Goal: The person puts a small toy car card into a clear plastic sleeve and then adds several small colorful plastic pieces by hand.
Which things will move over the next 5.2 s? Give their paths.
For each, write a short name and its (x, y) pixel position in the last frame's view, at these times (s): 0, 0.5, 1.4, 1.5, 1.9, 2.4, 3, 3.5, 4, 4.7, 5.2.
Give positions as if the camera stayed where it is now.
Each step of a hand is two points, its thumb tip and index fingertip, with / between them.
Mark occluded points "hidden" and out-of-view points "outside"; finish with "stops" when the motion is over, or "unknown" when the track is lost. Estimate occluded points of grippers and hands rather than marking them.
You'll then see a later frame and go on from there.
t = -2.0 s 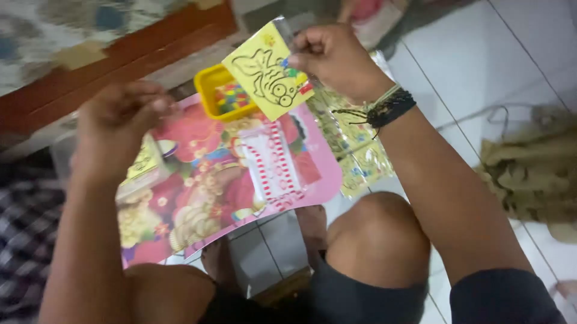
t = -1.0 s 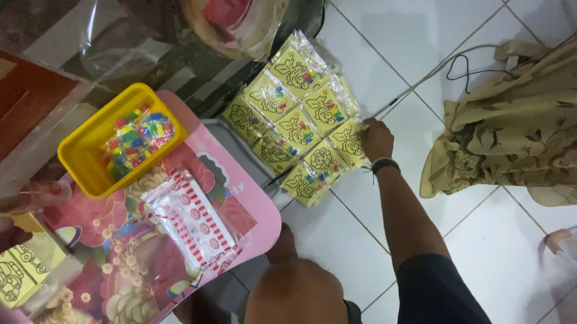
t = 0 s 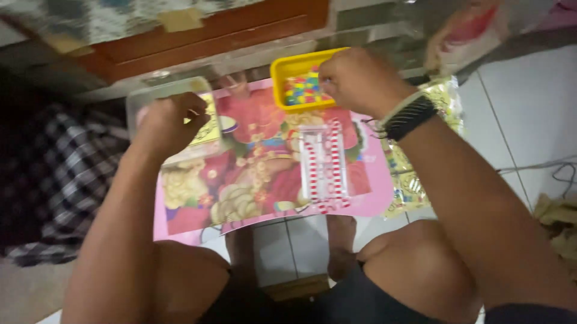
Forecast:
yellow toy car card: (206, 121) (206, 121) (206, 121) (206, 121) (206, 121) (206, 121) (206, 121) (206, 121) (206, 121) (206, 121) (177, 122)
clear plastic sleeve: (323, 165) (322, 162) (212, 129) (204, 119) (192, 122) (178, 95) (170, 106) (194, 127) (165, 127) (88, 119) (84, 116)
left hand: (198, 119)/(198, 110) (171, 152)/(171, 139) (238, 145)/(226, 95) (222, 129)/(226, 99) (197, 123)/(199, 110) (195, 116)/(186, 101) (174, 95)/(167, 93) (199, 129)/(188, 87) (172, 129)/(171, 91) (102, 152)/(89, 129) (98, 150)/(87, 129)
right hand: (330, 87)/(330, 84) (313, 135)/(312, 122) (228, 115)/(230, 118) (216, 104)/(217, 109) (218, 98)/(212, 94) (213, 88)/(213, 87) (207, 104)/(203, 104) (207, 84)/(203, 112) (201, 124)/(199, 119) (208, 137)/(202, 126) (197, 119)/(201, 120)

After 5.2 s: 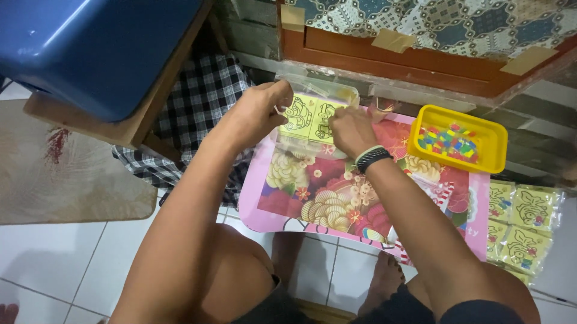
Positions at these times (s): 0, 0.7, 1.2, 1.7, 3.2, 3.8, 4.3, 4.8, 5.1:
yellow toy car card: (326, 122) (455, 104) (533, 124) (530, 158) (479, 113) (422, 93) (417, 93) (427, 93) (440, 99)
clear plastic sleeve: (311, 93) (367, 105) (460, 138) (457, 148) (465, 106) (418, 89) (414, 89) (428, 86) (439, 91)
strip of colorful plastic pieces: hidden hidden hidden hidden hidden (436, 141) (449, 143) (519, 110) (559, 99)
left hand: (282, 119)/(290, 99) (331, 132)/(338, 111) (422, 155)/(436, 136) (430, 157)/(471, 103) (435, 118)/(427, 93) (381, 106)/(378, 84) (380, 104)/(376, 81) (391, 100)/(386, 80) (401, 103)/(397, 84)
right hand: (336, 126)/(338, 129) (480, 110)/(497, 76) (545, 125)/(556, 121) (534, 145)/(540, 132) (498, 118)/(500, 124) (446, 145)/(437, 129) (457, 143)/(456, 143) (526, 112)/(529, 110) (559, 100)/(574, 89)

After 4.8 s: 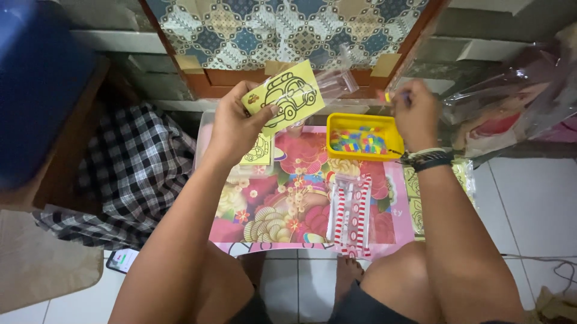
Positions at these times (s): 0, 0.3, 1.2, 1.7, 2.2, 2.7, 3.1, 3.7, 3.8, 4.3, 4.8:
yellow toy car card: (284, 97) (294, 99) (304, 109) (304, 106) (299, 102) (285, 97) (254, 95) (195, 105) (199, 102) (208, 102) (214, 100)
clear plastic sleeve: (299, 92) (311, 94) (314, 106) (313, 104) (310, 100) (300, 94) (267, 91) (208, 99) (212, 98) (222, 98) (227, 96)
strip of colorful plastic pieces: (391, 96) (389, 82) (338, 115) (312, 113) (303, 115) (290, 114) (258, 109) (203, 120) (206, 119) (216, 117) (221, 116)
left hand: (275, 109)/(267, 94) (284, 109)/(277, 95) (299, 120)/(286, 95) (301, 114)/(290, 99) (299, 113)/(288, 99) (283, 106)/(275, 93) (251, 106)/(242, 89) (192, 117)/(185, 100) (196, 115)/(189, 100) (205, 114)/(198, 99) (211, 112)/(204, 96)
right hand: (397, 97)/(398, 94) (391, 83)/(395, 73) (346, 112)/(343, 98) (324, 112)/(330, 102) (324, 113)/(312, 108) (328, 106)/(333, 112) (312, 99)/(313, 100) (301, 132)/(295, 126) (297, 131)/(298, 128) (302, 115)/(303, 119) (296, 112)/(300, 115)

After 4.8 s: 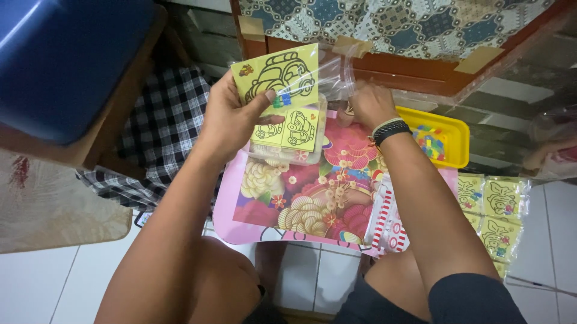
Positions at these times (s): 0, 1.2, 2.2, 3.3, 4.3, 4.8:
yellow toy car card: (277, 79) (411, 122) (413, 120) (415, 104) (390, 145) (398, 144)
clear plastic sleeve: (292, 76) (422, 124) (421, 121) (430, 98) (400, 128) (407, 127)
strip of colorful plastic pieces: (281, 98) (405, 139) (405, 137) (417, 126) (403, 157) (411, 158)
thin wooden stick: (352, 95) (446, 134) (426, 128) hidden hidden hidden
left hand: (272, 93)/(266, 73) (396, 129)/(395, 108) (406, 127)/(399, 111) (397, 108)/(380, 72) (392, 114)/(394, 108) (386, 102)/(389, 66)
right hand: (352, 102)/(355, 106) (456, 133)/(459, 139) (431, 132)/(434, 132) (469, 106)/(462, 106) (430, 122)/(428, 117) (447, 115)/(449, 104)

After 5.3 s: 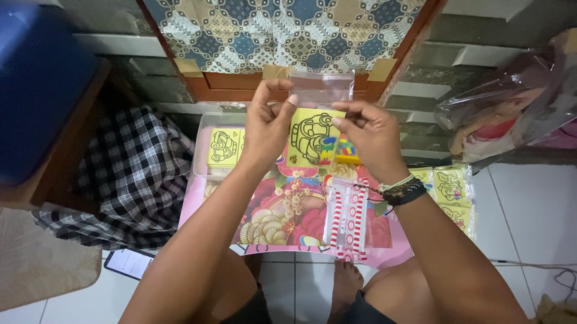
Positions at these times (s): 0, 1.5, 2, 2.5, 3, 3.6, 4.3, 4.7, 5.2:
yellow toy car card: (314, 138) (320, 142) (344, 135) (464, 169) (440, 253) (431, 251) (448, 257) hidden hidden
clear plastic sleeve: (317, 122) (320, 141) (344, 134) (463, 168) (440, 253) (431, 251) (448, 257) hidden hidden
strip of colorful plastic pieces: (327, 148) (334, 152) (355, 147) (467, 184) (445, 267) hidden hidden hidden hidden
left hand: (293, 99)/(292, 83) (300, 124)/(301, 118) (322, 124)/(316, 115) (323, 122)/(325, 117) (247, 114)/(246, 112) (232, 118)/(233, 114) (306, 139)/(310, 133) (265, 150)/(266, 142) (230, 162)/(232, 154)
right hand: (333, 122)/(337, 105) (338, 124)/(340, 114) (359, 123)/(365, 121) (477, 170)/(482, 172) (452, 258)/(452, 254) (397, 250)/(406, 251) (422, 228)/(422, 223) (379, 155)/(378, 152) (343, 190)/(346, 179)

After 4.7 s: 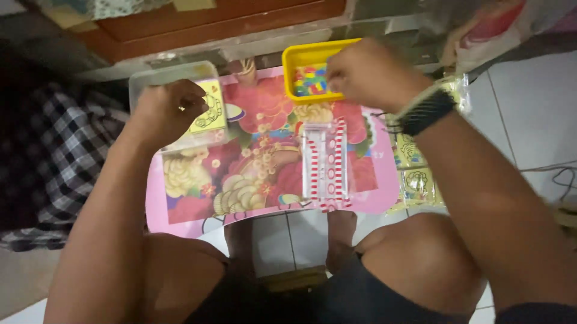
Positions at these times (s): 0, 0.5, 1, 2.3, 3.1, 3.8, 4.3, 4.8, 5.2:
clear plastic sleeve: (325, 164) (325, 164) (314, 153) (222, 109) (214, 122) (193, 99) (177, 78) (176, 74) (148, 65)
left hand: (198, 108)/(198, 96) (159, 132)/(160, 121) (154, 133)/(157, 117) (229, 114)/(229, 90) (206, 119)/(180, 48) (202, 119)/(207, 95) (179, 116)/(182, 95) (176, 112)/(179, 90) (162, 105)/(158, 82)
right hand: (338, 86)/(337, 82) (313, 134)/(314, 121) (313, 119)/(308, 117) (250, 93)/(247, 84) (254, 54)/(233, 95) (230, 115)/(226, 112) (324, 70)/(322, 68) (326, 85)/(325, 74) (313, 63)/(310, 50)

